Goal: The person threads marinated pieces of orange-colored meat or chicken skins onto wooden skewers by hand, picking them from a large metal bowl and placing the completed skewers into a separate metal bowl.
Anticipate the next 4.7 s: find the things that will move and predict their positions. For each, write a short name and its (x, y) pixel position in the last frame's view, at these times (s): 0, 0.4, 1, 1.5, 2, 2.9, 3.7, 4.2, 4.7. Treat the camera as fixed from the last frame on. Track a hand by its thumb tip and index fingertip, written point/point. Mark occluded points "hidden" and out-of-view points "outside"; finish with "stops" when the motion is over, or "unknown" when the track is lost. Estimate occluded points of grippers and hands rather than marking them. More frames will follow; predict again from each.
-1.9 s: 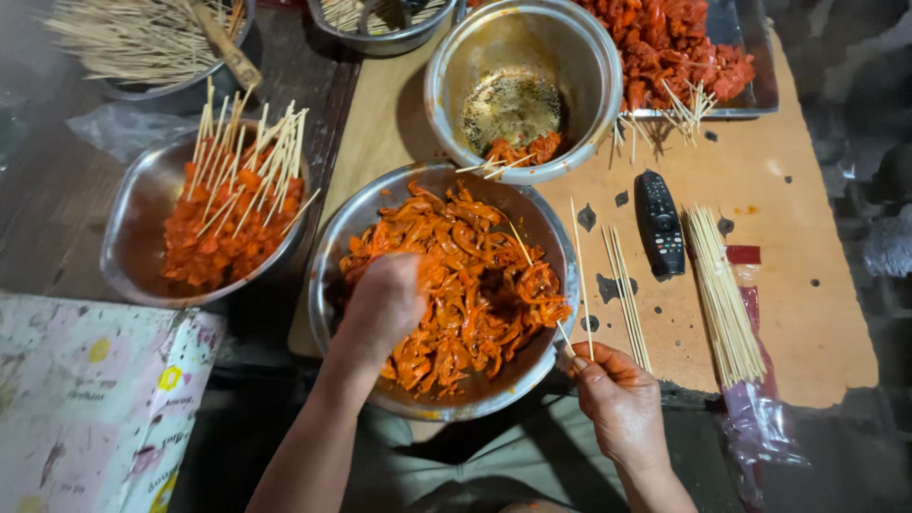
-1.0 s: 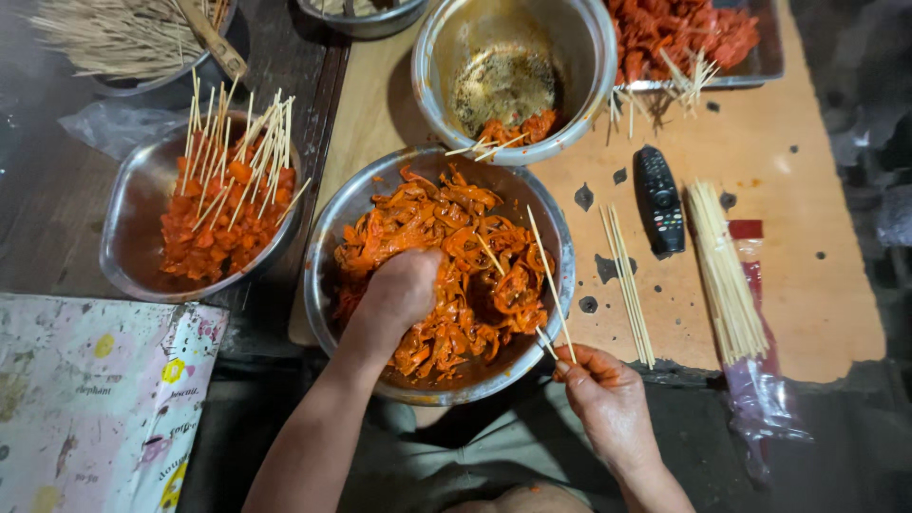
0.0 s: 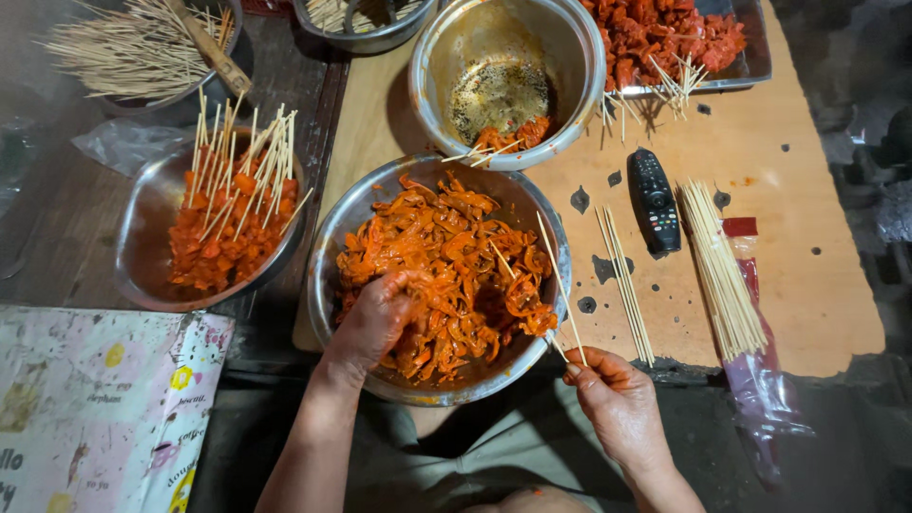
wooden skewer with marinated meat: (529, 302) (501, 314) (488, 324) (479, 337) (475, 344) (463, 346) (462, 354) (467, 339) (456, 329)
wooden skewer: (561, 289) (537, 301) (519, 306) (510, 319) (502, 325) (488, 330) (490, 331) (493, 306) (479, 301)
orange marinated meat strip: (418, 289) (409, 281) (423, 292) (416, 304) (411, 309) (408, 315) (405, 319) (417, 311) (432, 299)
left hand: (414, 300)/(434, 287) (395, 257)/(415, 242) (422, 287)/(430, 268) (408, 278)/(412, 259) (403, 279)/(412, 258) (388, 282)/(401, 259) (393, 296)/(407, 286) (400, 295)/(414, 288) (452, 292)/(442, 278)
right hand: (580, 369)/(570, 354) (566, 384)/(554, 370) (545, 388)/(535, 375) (544, 400)/(532, 386) (543, 403)/(528, 390) (519, 410)/(510, 394) (519, 412)/(511, 394) (511, 391)/(503, 378) (484, 378)/(484, 368)

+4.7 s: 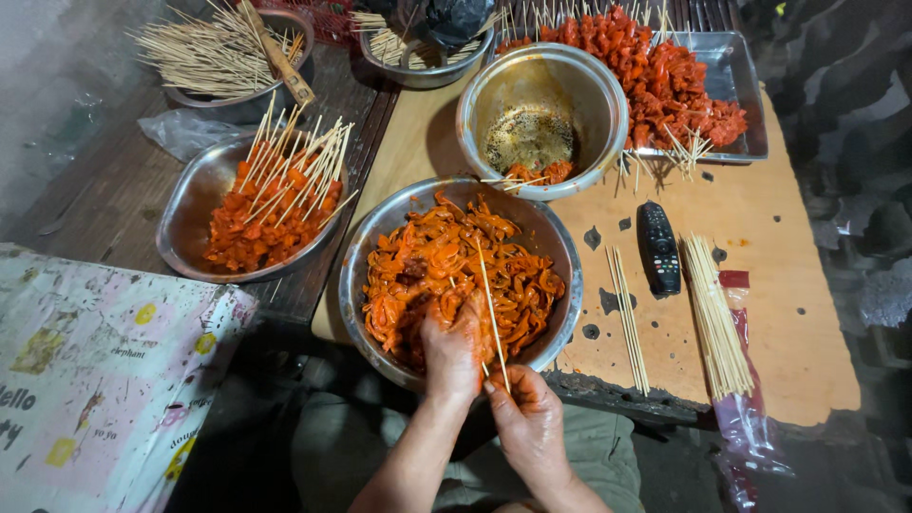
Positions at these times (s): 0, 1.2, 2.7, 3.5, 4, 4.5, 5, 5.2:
wooden skewer with marinated meat: (472, 336) (474, 345) (483, 343) (553, 317) (543, 327) (540, 330) (515, 334) (495, 344)
wooden skewer: (493, 316) (514, 331) (526, 330) (598, 313) (587, 315) (585, 321) (562, 323) (539, 332)
orange marinated meat strip: (456, 305) (457, 324) (473, 330) (547, 304) (538, 316) (535, 319) (508, 323) (488, 333)
left hand: (475, 300)/(467, 287) (448, 300)/(450, 269) (473, 322)/(480, 299) (471, 284)/(475, 275) (438, 277)/(441, 273) (452, 288)/(450, 290) (454, 278)/(462, 270) (445, 277)/(452, 267)
right hand: (489, 388)/(491, 379) (514, 409)/(511, 397) (527, 408)/(519, 397) (590, 388)/(580, 373) (583, 391)/(573, 381) (581, 396)/(571, 386) (565, 404)/(553, 393) (549, 412)/(538, 400)

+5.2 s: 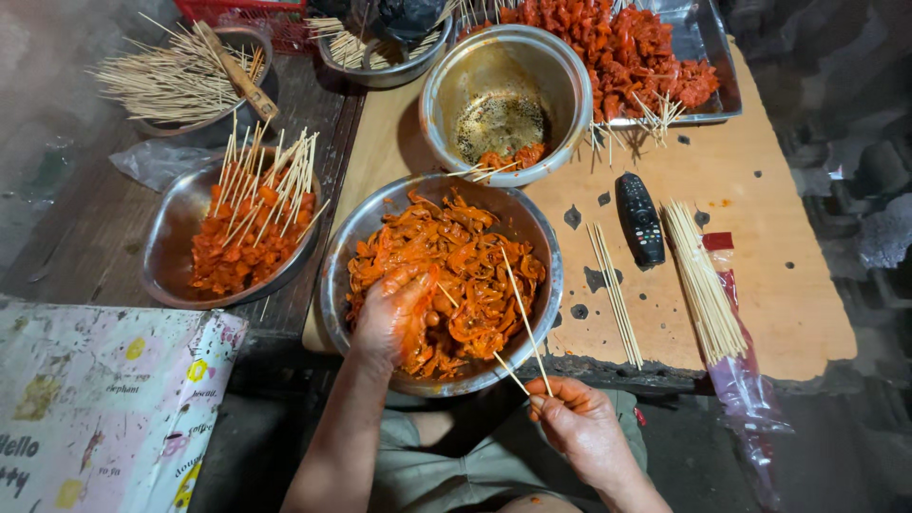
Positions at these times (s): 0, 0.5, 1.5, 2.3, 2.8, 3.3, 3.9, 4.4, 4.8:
wooden skewer with marinated meat: (483, 339) (486, 344) (480, 339) (479, 350) (483, 340) (479, 348) (461, 341) (464, 350) (466, 354)
wooden skewer: (526, 322) (525, 323) (529, 319) (526, 322) (530, 319) (519, 328) (505, 320) (505, 330) (506, 332)
orange marinated meat strip: (475, 329) (478, 336) (473, 334) (472, 341) (478, 340) (480, 350) (464, 347) (465, 353) (466, 355)
orange marinated meat strip: (425, 295) (437, 300) (446, 302) (437, 305) (457, 320) (409, 296) (400, 292) (403, 301) (407, 310)
left hand: (424, 278)/(431, 267) (434, 291)/(439, 278) (426, 277)/(435, 253) (417, 274)/(417, 260) (472, 320)/(474, 318) (416, 283)/(414, 272) (394, 289)/(405, 278) (408, 298)/(423, 288) (410, 303)/(425, 291)
right hand: (543, 402)/(531, 391) (543, 402)/(530, 392) (532, 401)/(519, 391) (533, 404)/(521, 396) (539, 397)/(528, 390) (544, 407)/(530, 397) (524, 403)/(511, 392) (525, 410)/(514, 398) (528, 410)/(516, 401)

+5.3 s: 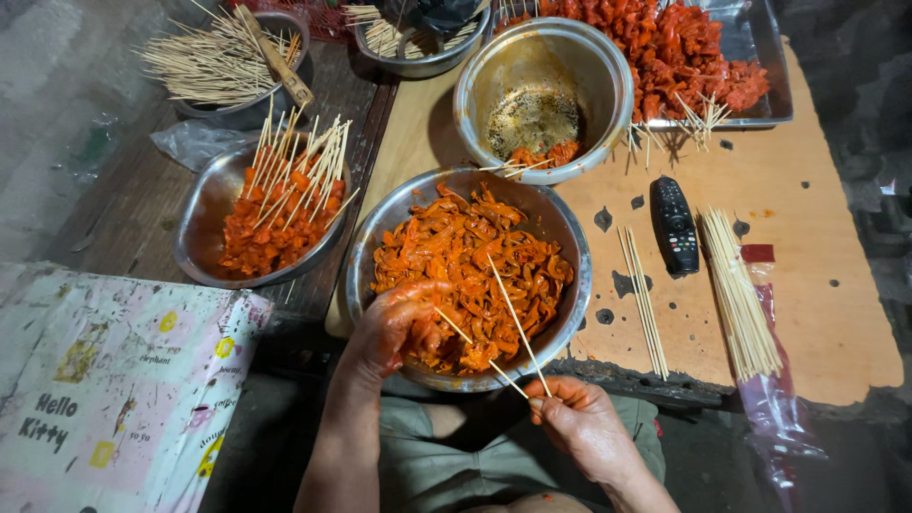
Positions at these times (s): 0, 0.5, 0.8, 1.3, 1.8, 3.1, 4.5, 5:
wooden skewer with marinated meat: (482, 352) (498, 332) (498, 340) (488, 345) (480, 348) (557, 307) (497, 337) (491, 340)
wooden skewer: (519, 326) (545, 310) (540, 320) (532, 324) (521, 325) (609, 302) (540, 320) (533, 323)
orange marinated meat strip: (480, 352) (496, 332) (496, 339) (487, 343) (479, 347) (556, 304) (496, 336) (490, 339)
orange marinated meat strip: (430, 313) (468, 316) (457, 302) (434, 296) (429, 304) (548, 293) (486, 322) (479, 325)
orange marinated meat strip: hidden hidden hidden hidden hidden hidden (426, 273) (437, 289)
left hand: (425, 300)/(448, 287) (449, 305)/(469, 304) (438, 274)/(452, 266) (423, 272)/(425, 257) (417, 277)/(425, 270) (474, 262)/(484, 248) (412, 265)/(418, 254) (425, 265)/(426, 250)
right hand: (543, 406)/(529, 397) (548, 390)/(535, 382) (544, 401)/(533, 390) (539, 407)/(530, 396) (529, 403)/(516, 397) (602, 379)/(592, 367) (548, 401)/(537, 392) (545, 405)/(533, 393)

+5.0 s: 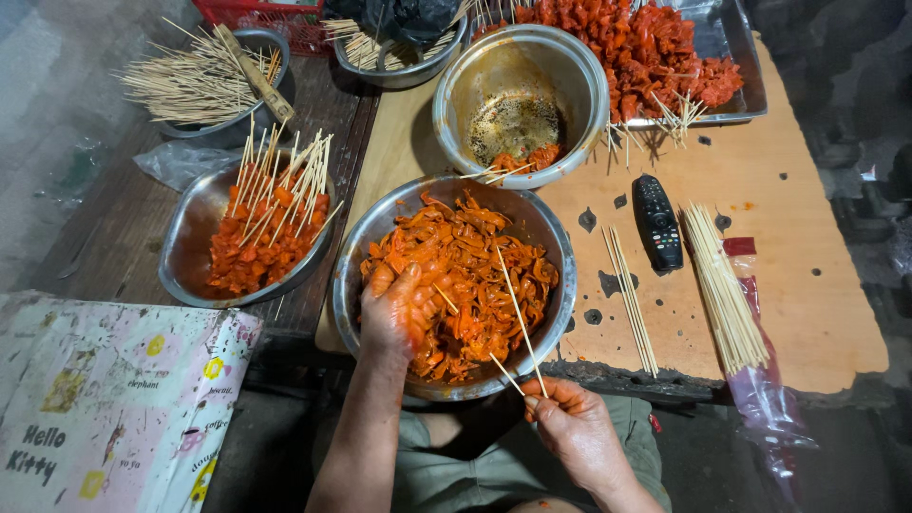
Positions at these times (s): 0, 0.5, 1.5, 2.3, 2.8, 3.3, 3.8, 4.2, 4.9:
wooden skewer with marinated meat: (480, 341) (476, 345) (464, 351) (463, 356) (460, 352) (453, 350) (450, 347) (464, 335) (589, 134)
wooden skewer: (522, 322) (518, 321) (500, 329) (501, 325) (500, 321) (499, 318) (496, 317) (505, 309) (640, 114)
orange marinated meat strip: (479, 339) (474, 343) (462, 348) (458, 350) (456, 348) (451, 347) (447, 344) (460, 328) (583, 124)
orange marinated meat strip: (467, 326) (463, 329) (450, 336) (446, 339) (446, 337) (442, 339) (439, 336) (486, 261) (581, 111)
orange marinated meat strip: (423, 292) (421, 296) (409, 296) (410, 310) (421, 312) (417, 316) (419, 316) (439, 304) (578, 95)
left hand: (409, 269)/(411, 253) (417, 274)/(419, 256) (391, 277)/(402, 264) (388, 283)/(401, 278) (402, 289)/(403, 279) (396, 297)/(409, 280) (400, 291)/(412, 275) (456, 304)/(447, 286) (440, 306)/(434, 290)
right hand: (537, 403)/(524, 392) (533, 401)/(521, 391) (511, 409)/(502, 396) (513, 401)/(502, 394) (510, 399)/(498, 393) (508, 395)/(497, 390) (505, 392)/(494, 386) (510, 390)/(499, 381) (607, 191)/(604, 173)

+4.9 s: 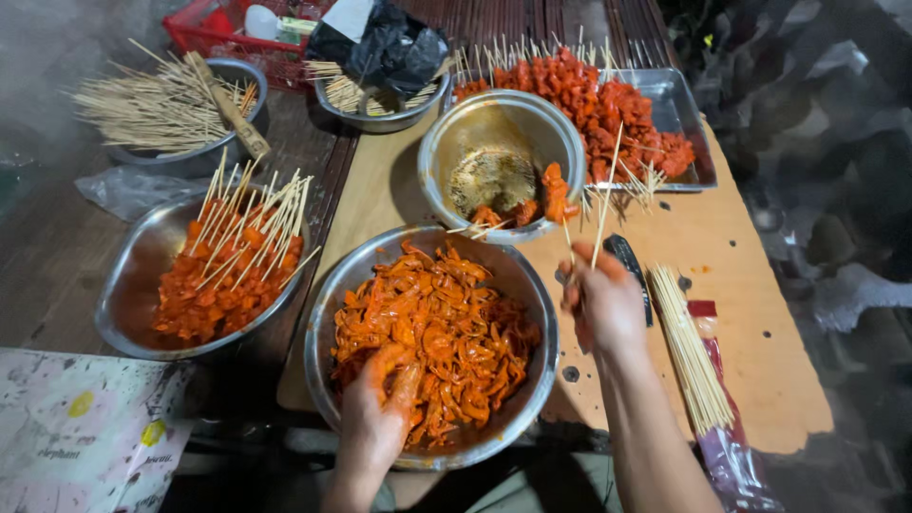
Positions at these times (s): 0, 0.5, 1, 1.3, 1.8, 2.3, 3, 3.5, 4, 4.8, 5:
wooden skewer with marinated meat: (560, 209) (486, 224) (495, 227) stops
wooden skewer: (607, 197) (523, 170) (574, 220) (589, 331) (554, 360) (536, 376) (475, 408) (472, 422) (493, 406) (544, 383) (537, 382)
orange marinated meat strip: (556, 201) (491, 217) hidden hidden hidden hidden hidden hidden hidden hidden hidden
orange marinated meat strip: (554, 190) (497, 210) hidden hidden hidden hidden hidden hidden hidden hidden hidden
orange marinated meat strip: (551, 175) (502, 203) hidden hidden hidden hidden hidden hidden hidden hidden hidden
orange marinated meat strip: hidden hidden hidden hidden hidden hidden (422, 351) (428, 369) (463, 361) (526, 338) (519, 340)
left hand: (413, 375)/(406, 357) (398, 372)/(393, 348) (392, 376)/(385, 354) (390, 351)/(399, 326) (464, 279)/(470, 273) (437, 349)/(439, 337) (431, 351)/(442, 338) (431, 370)/(439, 346) (459, 368)/(458, 345) (442, 309)/(443, 301) (435, 309)/(437, 293)
right hand: (579, 265)/(574, 246) (508, 204)/(503, 208) (570, 279)/(560, 269) (598, 396)/(581, 396) (586, 443)/(573, 420) (565, 452)/(551, 430) (519, 486)/(502, 454) (519, 494)/(496, 471) (533, 466)/(511, 448) (577, 454)/(560, 435) (572, 454)/(554, 435)

